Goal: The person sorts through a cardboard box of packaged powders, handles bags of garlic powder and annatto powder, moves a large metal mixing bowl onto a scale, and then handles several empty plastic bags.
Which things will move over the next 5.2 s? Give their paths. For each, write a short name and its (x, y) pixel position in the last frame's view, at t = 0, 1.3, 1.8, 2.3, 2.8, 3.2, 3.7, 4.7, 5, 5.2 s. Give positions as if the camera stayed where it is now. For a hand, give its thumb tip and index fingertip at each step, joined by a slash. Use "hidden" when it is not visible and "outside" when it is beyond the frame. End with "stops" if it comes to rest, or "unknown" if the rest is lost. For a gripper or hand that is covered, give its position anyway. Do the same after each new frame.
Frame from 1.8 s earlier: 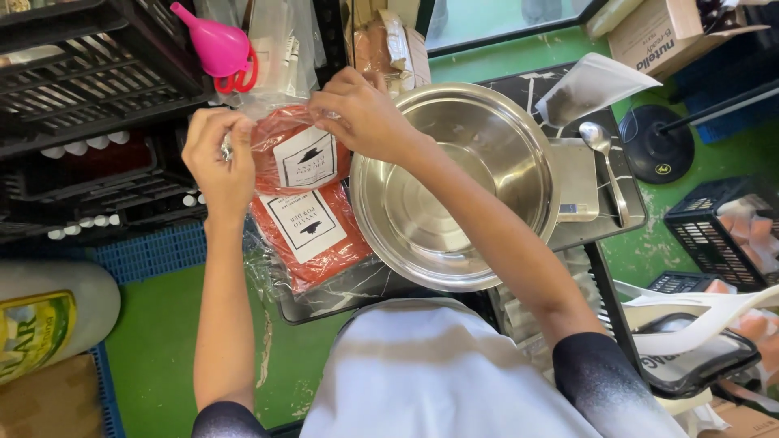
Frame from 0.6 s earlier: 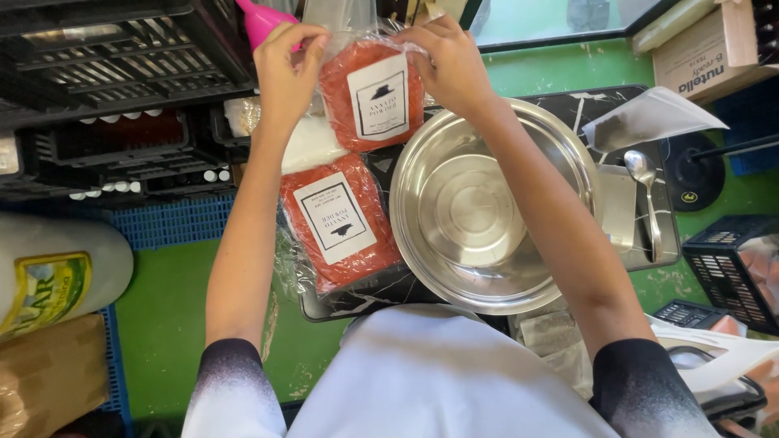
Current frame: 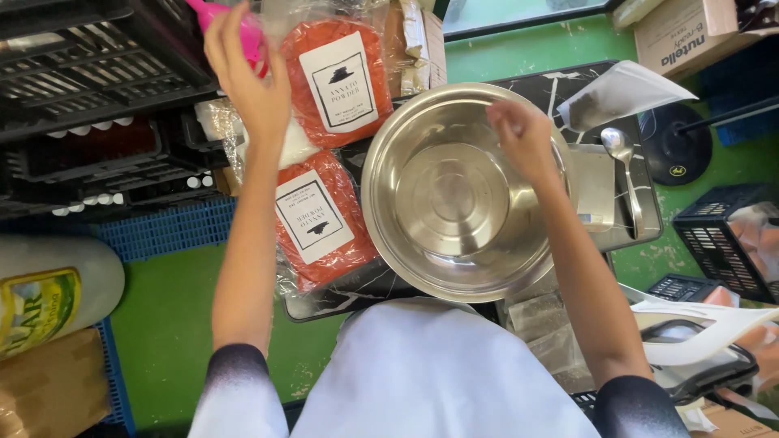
large metal mixing bowl: (469, 192) (484, 201) (500, 194) (496, 189) (498, 192) (505, 193) (497, 193) (485, 187) stops
left hand: (265, 42)/(249, 5) (406, 210)/(406, 178) (416, 197)/(424, 169) (417, 184)/(430, 159) (425, 179)/(433, 149) (438, 180)/(453, 160) (433, 198)/(445, 175) (410, 184)/(417, 164) (413, 175)/(421, 154) (414, 174)/(419, 148)
right hand: (494, 110)/(488, 111) (561, 112)/(550, 112) (463, 243)/(454, 220) (491, 223)/(495, 196) (549, 143)/(512, 121) (441, 219)/(433, 210) (572, 97)/(500, 102) (400, 240)/(387, 224) (436, 175)/(421, 145) (468, 144)/(470, 108)

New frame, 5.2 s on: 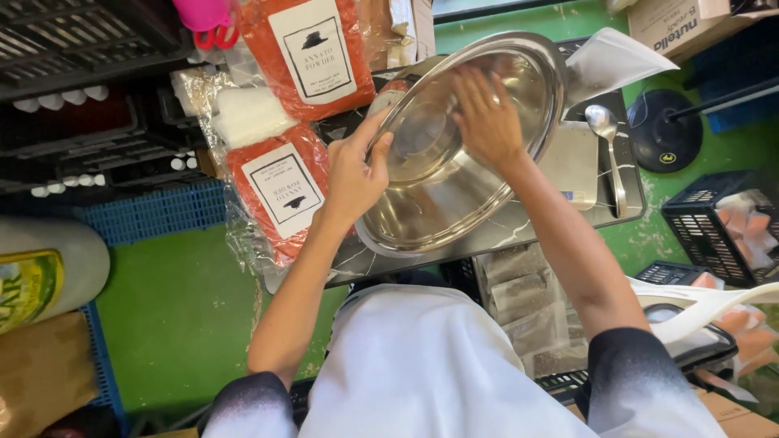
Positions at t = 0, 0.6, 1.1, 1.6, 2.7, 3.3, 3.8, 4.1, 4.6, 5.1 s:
large metal mixing bowl: (456, 145) (470, 149) (459, 141) (445, 136) (433, 135) (443, 144) (445, 141) (439, 137) (431, 146) (431, 145)
left hand: (386, 135)/(390, 107) (391, 140)/(401, 118) (378, 127)/(387, 107) (347, 120)/(358, 97) (340, 110)/(346, 101) (351, 116)/(357, 106) (355, 115)/(363, 103) (348, 112)/(354, 102) (332, 124)/(333, 113) (458, 146)/(460, 121)
right hand: (449, 114)/(452, 77) (401, 132)/(415, 102) (386, 119)/(394, 89) (397, 198)/(379, 176) (388, 138)/(371, 103) (400, 193)/(379, 182) (419, 147)/(417, 148) (437, 123)/(430, 156) (454, 129)/(434, 133) (488, 127)/(449, 111)

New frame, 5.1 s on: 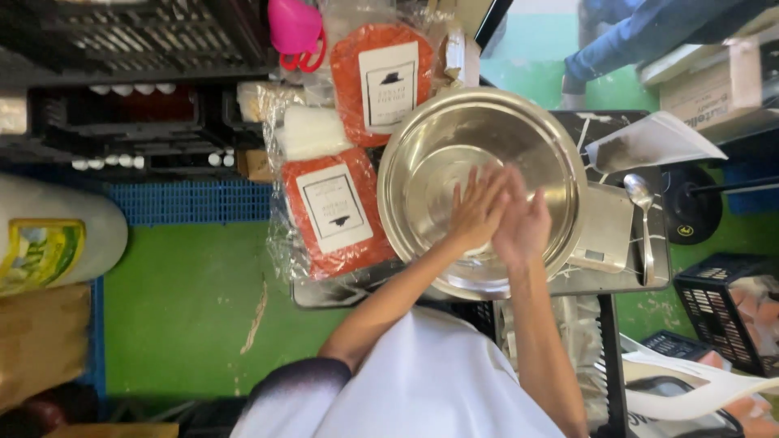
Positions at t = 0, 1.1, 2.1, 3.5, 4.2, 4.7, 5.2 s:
bunch of empty clear plastic bags: hidden outside outside outside outside outside (348, 7)
left hand: (508, 195)/(511, 171) (507, 175)/(524, 154) outside (330, 22)/(333, 2) (350, 29)/(344, 24) (359, 9)/outside outside
right hand: (544, 184)/(509, 164) (559, 189)/(545, 148) (503, 193)/(493, 178) (399, 18)/(399, 31) (374, 22)/(384, 25) outside/(359, 5) outside

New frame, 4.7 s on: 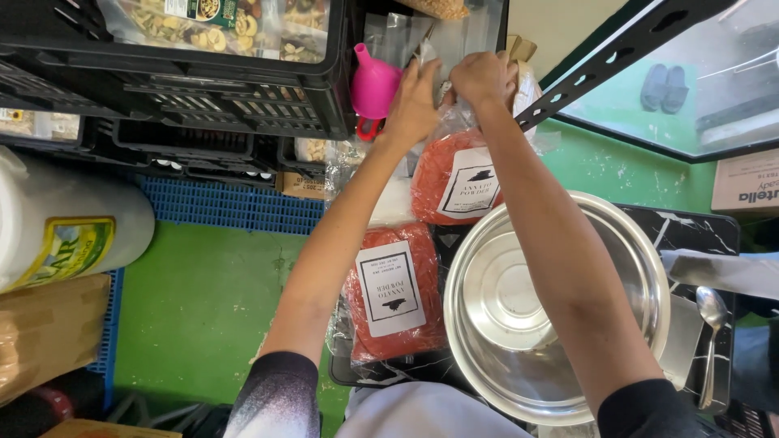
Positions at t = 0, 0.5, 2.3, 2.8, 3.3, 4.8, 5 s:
large metal mixing bowl: (555, 308) (555, 308) (555, 308) (555, 308) (555, 308) (541, 288) (529, 277)
bunch of empty clear plastic bags: (453, 58) (447, 95) (515, 123) (606, 283) (652, 343) (543, 331) (524, 304)
left hand: (454, 90)/(440, 60) (416, 65)/(436, 45) unknown
right hand: (470, 77)/(452, 83) (481, 65)/(480, 65) (635, 62)/(630, 81) (671, 242)/(663, 255) (699, 310)/(690, 306) (662, 343)/(686, 334) (620, 333)/(632, 317)

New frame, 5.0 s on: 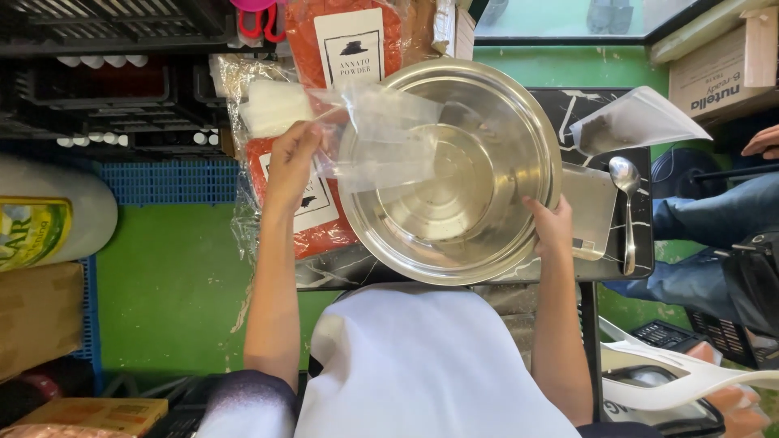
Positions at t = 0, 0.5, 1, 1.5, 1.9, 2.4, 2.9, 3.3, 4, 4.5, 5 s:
bunch of empty clear plastic bags: (381, 136) (438, 105) (420, 127) (430, 129) (422, 152) (450, 137) (417, 137) (433, 129) (450, 89) (448, 84) (459, 87)
left hand: (321, 128)/(332, 148) (416, 48)/(407, 79) (427, 45)/(399, 72) (425, 70)/(402, 87) (420, 86)/(388, 91) (439, 93)/(416, 107) (426, 88)/(405, 102) (428, 75)/(404, 85) (429, 29)/(403, 62) (427, 19)/(415, 53) (433, 15)/(420, 51)
right hand: (527, 198)/(538, 183) (543, 173)/(558, 198) (542, 169)/(564, 202) (545, 174)/(553, 185) (486, 169)/(478, 151) (453, 213)/(470, 177) (415, 169)/(421, 134) (431, 203)/(420, 186) (422, 214)/(414, 190) (454, 187)/(476, 154) (456, 170)/(480, 141)

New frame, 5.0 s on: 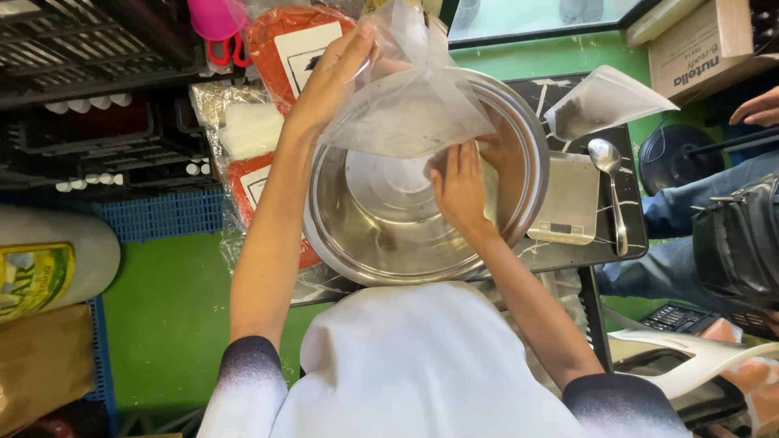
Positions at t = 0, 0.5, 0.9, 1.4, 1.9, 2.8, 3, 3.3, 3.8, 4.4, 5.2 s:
bunch of empty clear plastic bags: (408, 95) (418, 97) (412, 91) (397, 92) (397, 84) (397, 122) (394, 128) stops
left hand: (370, 31)/(367, 65) (381, 31)/(378, 70) (372, 28)/(371, 69) (353, 28)/(354, 67) (359, 25)/(361, 54) (349, 78)/(353, 86) (340, 88)/(345, 103) (340, 90)/(345, 108) stops
right hand: (433, 175)/(452, 145) (439, 180)/(454, 146) (428, 229)/(423, 213) (518, 176)/(527, 169) (509, 194)/(511, 191) (507, 182)/(512, 173) (506, 181)/(510, 172) (506, 181)/(511, 171) (504, 178)/(510, 169) stops

